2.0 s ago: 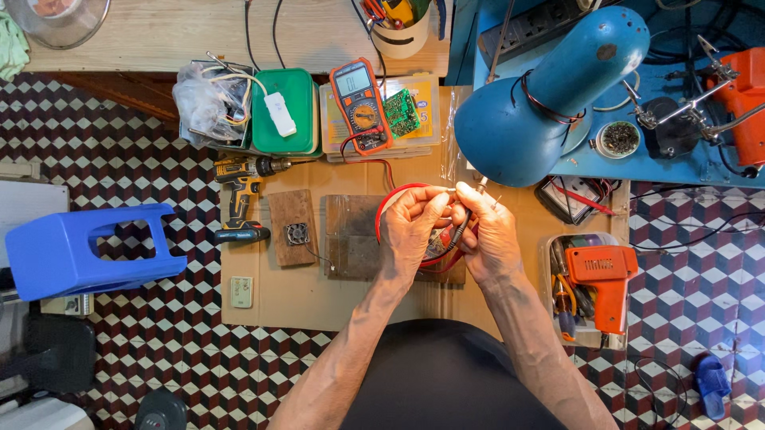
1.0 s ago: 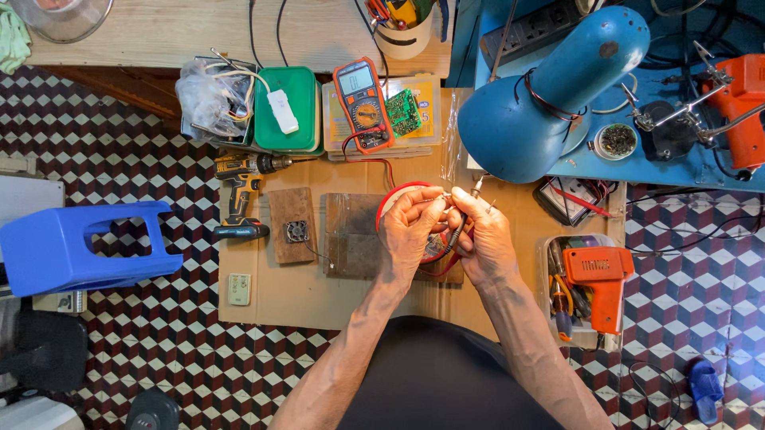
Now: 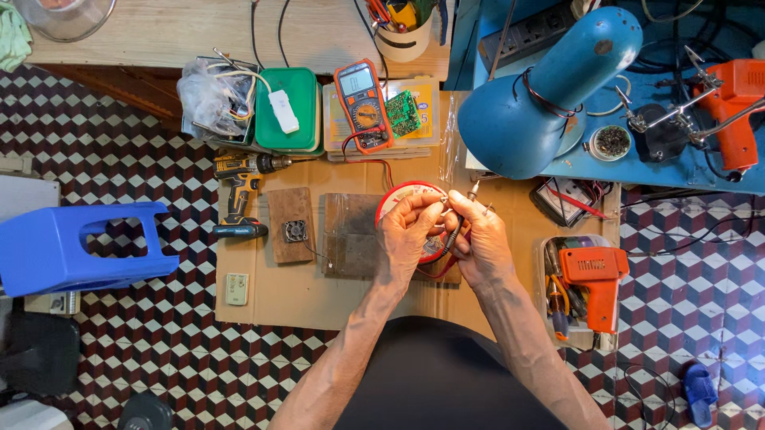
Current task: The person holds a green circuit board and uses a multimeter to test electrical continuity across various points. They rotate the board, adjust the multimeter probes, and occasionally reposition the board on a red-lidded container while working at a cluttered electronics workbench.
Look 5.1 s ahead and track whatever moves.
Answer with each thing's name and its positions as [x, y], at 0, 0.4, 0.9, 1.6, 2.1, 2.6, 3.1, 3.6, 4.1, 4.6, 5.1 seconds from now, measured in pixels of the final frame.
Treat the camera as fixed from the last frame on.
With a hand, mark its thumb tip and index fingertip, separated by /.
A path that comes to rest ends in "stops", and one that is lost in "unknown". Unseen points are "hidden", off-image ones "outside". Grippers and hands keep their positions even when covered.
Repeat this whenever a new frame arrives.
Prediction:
black multimeter probe: [460, 221] [459, 222] [459, 223] [458, 223] [457, 224] [457, 225] [457, 226] [458, 227] [462, 228] [476, 227] [442, 241]
tiny electronic component: [445, 199] [444, 201] [443, 202] [442, 201] [440, 203] [440, 203] [441, 203] [443, 204] [446, 205] [464, 201] [424, 215]
left hand: [434, 205]/[440, 199] [434, 207]/[439, 200] [432, 207]/[439, 200] [428, 208]/[439, 199] [429, 210]/[437, 202] [427, 209]/[436, 204] [429, 209]/[437, 204] [432, 212]/[439, 205] [436, 213]/[442, 204] [452, 207]/[459, 198] [410, 220]/[422, 210]
right hand: [459, 195]/[453, 208] [460, 196]/[451, 206] [459, 197]/[450, 208] [458, 198]/[449, 209] [455, 200]/[449, 211] [455, 202]/[448, 212] [456, 203]/[449, 213] [457, 203]/[450, 214] [460, 204]/[454, 219] [477, 200]/[471, 213] [441, 208]/[434, 216]

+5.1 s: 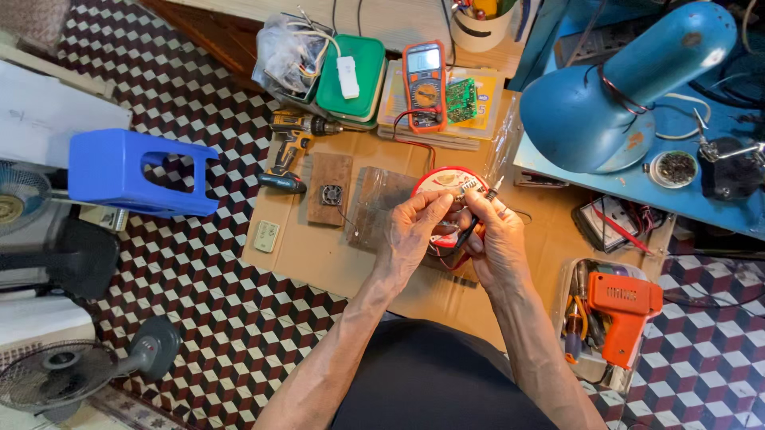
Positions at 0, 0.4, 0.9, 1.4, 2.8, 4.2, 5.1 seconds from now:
black multimeter probe: [471, 225] [432, 232] [376, 225] [333, 211] [316, 222] [324, 169] [351, 182]
tiny electronic component: [459, 196] [418, 196] [368, 201] [337, 169] [340, 187] hidden hidden
left hand: [445, 196]/[458, 192] [403, 199]/[419, 196] [356, 205]/[370, 202] [323, 170]/[332, 170] [330, 181]/[342, 176] [332, 132]/[339, 124] [361, 155]/[370, 154]
right hand: [477, 192]/[469, 199] [436, 198]/[429, 208] [373, 202]/[374, 204] [323, 200]/[328, 203] [322, 203]/[314, 214] [430, 96]/[442, 96] [425, 109]/[439, 109]

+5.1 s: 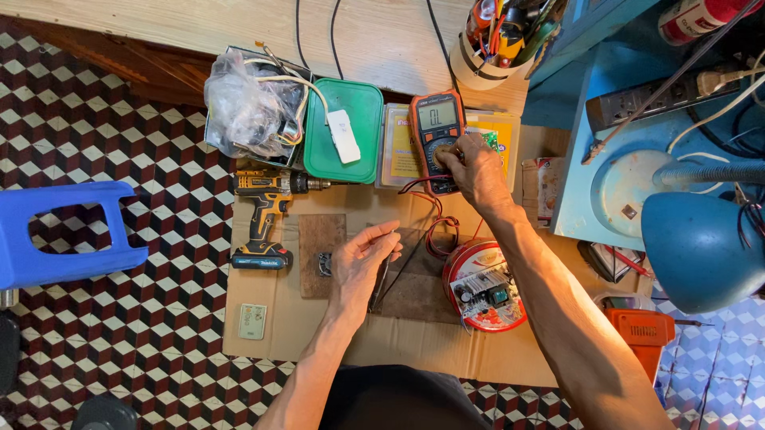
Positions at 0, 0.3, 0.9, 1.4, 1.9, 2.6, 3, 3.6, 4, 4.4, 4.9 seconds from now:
black multimeter probe: [384, 269] [384, 271] [387, 303] [390, 334] [399, 325] [399, 344] [400, 343] [412, 337] [419, 334] [415, 331] [414, 330]
red multimeter probe: hidden hidden hidden [437, 297] [458, 317] [470, 365] [472, 366] [446, 394] [464, 334] [457, 337] [454, 336]
tiny electronic component: hidden hidden hidden hidden [439, 302] [447, 316] [445, 316] [435, 300] [457, 318] [449, 316] [447, 312]
left hand: [393, 238]/[395, 226] [395, 239]/[396, 227] [400, 269]/[393, 232] [401, 295]/[410, 283] [418, 317]/[434, 302] [434, 326]/[442, 316] [433, 325]/[439, 316] [426, 308]/[429, 298] [446, 325]/[446, 313] [440, 323]/[441, 311] [440, 324]/[439, 312]
right hand: [441, 156]/[456, 156] [441, 155]/[455, 155] [405, 261]/[405, 258] [442, 287]/[437, 282] [469, 303]/[463, 307] [466, 313]/[461, 319] [460, 314]/[460, 321] [465, 364]/[432, 350] [465, 342]/[461, 313] [460, 339]/[452, 315] [456, 336]/[448, 314]

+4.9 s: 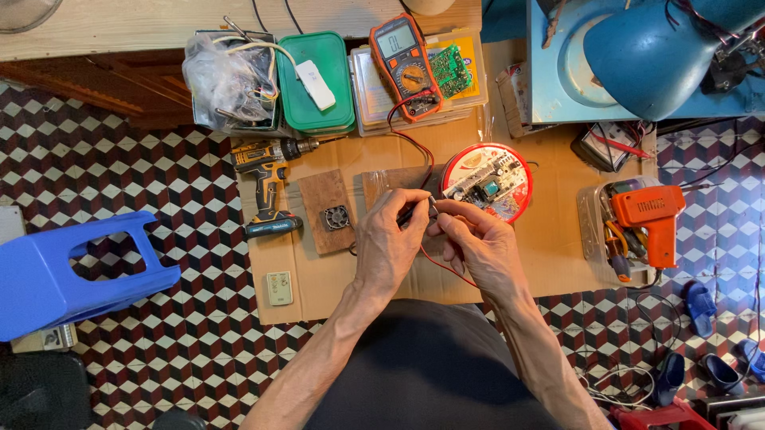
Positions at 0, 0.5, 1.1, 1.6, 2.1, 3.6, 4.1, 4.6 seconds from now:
tiny electronic component: [432, 197] [432, 199] [427, 207] [426, 210] [423, 211] stops
left hand: [425, 204]/[423, 196] [423, 206]/[421, 198] [419, 215]/[415, 206] [418, 216]/[413, 207] [416, 218]/[411, 211] [415, 219]/[409, 214] stops
right hand: [446, 218]/[436, 207] [450, 217]/[437, 207] [447, 218]/[433, 208] [444, 222]/[431, 212] [443, 224]/[429, 214] [442, 222]/[426, 215] stops

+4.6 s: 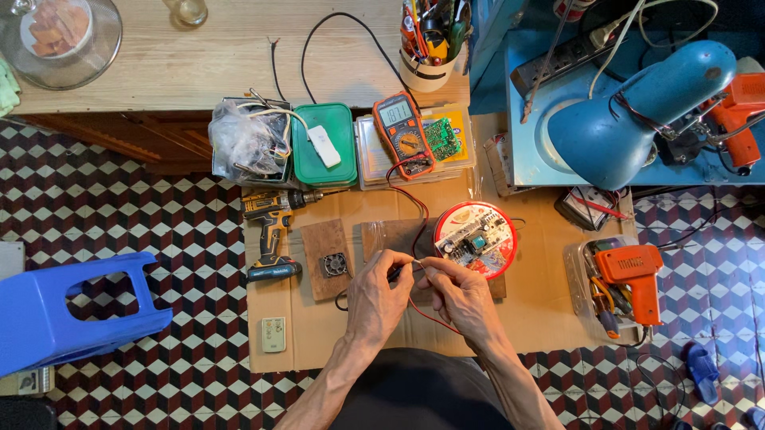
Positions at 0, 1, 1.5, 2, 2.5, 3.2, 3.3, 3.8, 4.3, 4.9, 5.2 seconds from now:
black multimeter probe: [394, 272] [394, 280] [397, 306] [430, 313] [476, 309] [483, 284] [462, 280] [332, 279] [342, 254] [345, 250] [347, 259]
red multimeter probe: [432, 277] [433, 288] [437, 312] [464, 310] [498, 303] [503, 286] [488, 283] [392, 258] [392, 258] [392, 258] [388, 244]
tiny electronic component: [416, 262] [416, 268] [423, 294] [449, 296] [486, 293] [496, 269] [478, 266] [353, 257] [361, 232] [360, 223] [368, 231]
left hand: [408, 267]/[404, 264] [408, 275]/[402, 269] [412, 302]/[408, 297] [441, 308]/[437, 305] [486, 306]/[482, 302] [492, 276]/[490, 272] [471, 270]/[468, 266] [347, 264]/[343, 260] [356, 239]/[353, 235] [358, 233]/[355, 227] [361, 242]/[357, 235]
right hand: [434, 270]/[420, 264] [434, 279]/[422, 269] [442, 306]/[430, 293] [467, 302]/[452, 291] [501, 298]/[482, 291] [508, 278]/[488, 272] [497, 278]/[474, 275] [422, 147]/[427, 150] [428, 155]/[435, 151] [409, 199]/[406, 198] [387, 243]/[382, 228]

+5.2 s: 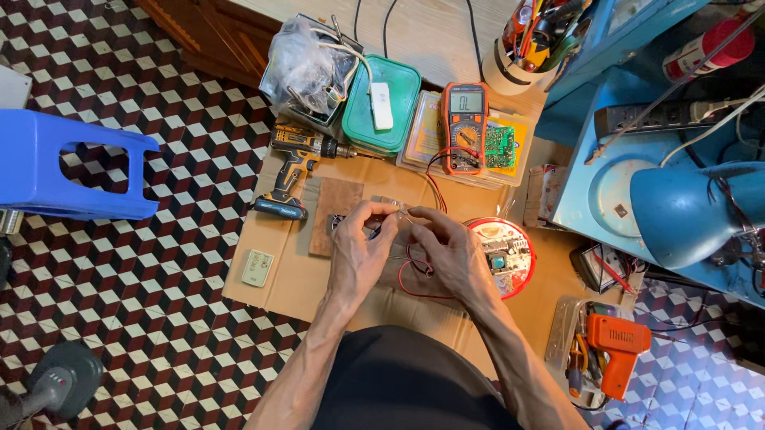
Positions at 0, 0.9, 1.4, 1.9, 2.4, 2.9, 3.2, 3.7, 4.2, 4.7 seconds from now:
black multimeter probe: [372, 229] [384, 247] [408, 269] [424, 277] [423, 277] [426, 277] [431, 276] [426, 266] [416, 249] [414, 240]
red multimeter probe: [418, 232] [426, 250] [447, 267] [453, 275] [451, 279] [454, 280] [458, 279] [453, 274] [447, 262] [445, 258]
tiny electronic component: [403, 210] [411, 230] [435, 250] [447, 260] [446, 262] [449, 264] [453, 263] [448, 257] [441, 245] [440, 241]
left hand: [393, 219]/[390, 210] [402, 235]/[400, 227] [429, 261]/[427, 251] [443, 270]/[440, 263] [438, 272]/[436, 267] [442, 273]/[440, 267] [446, 271]/[443, 267] [440, 261]/[438, 256] [432, 246]/[430, 239] [430, 240]/[429, 232]
right hand: [417, 230]/[415, 213] [428, 246]/[419, 230] [449, 263]/[438, 252] [460, 269]/[446, 257] [457, 273]/[445, 262] [461, 276]/[446, 266] [465, 276]/[452, 264] [458, 268]/[444, 260] [451, 260]/[441, 250] [449, 256]/[439, 250]

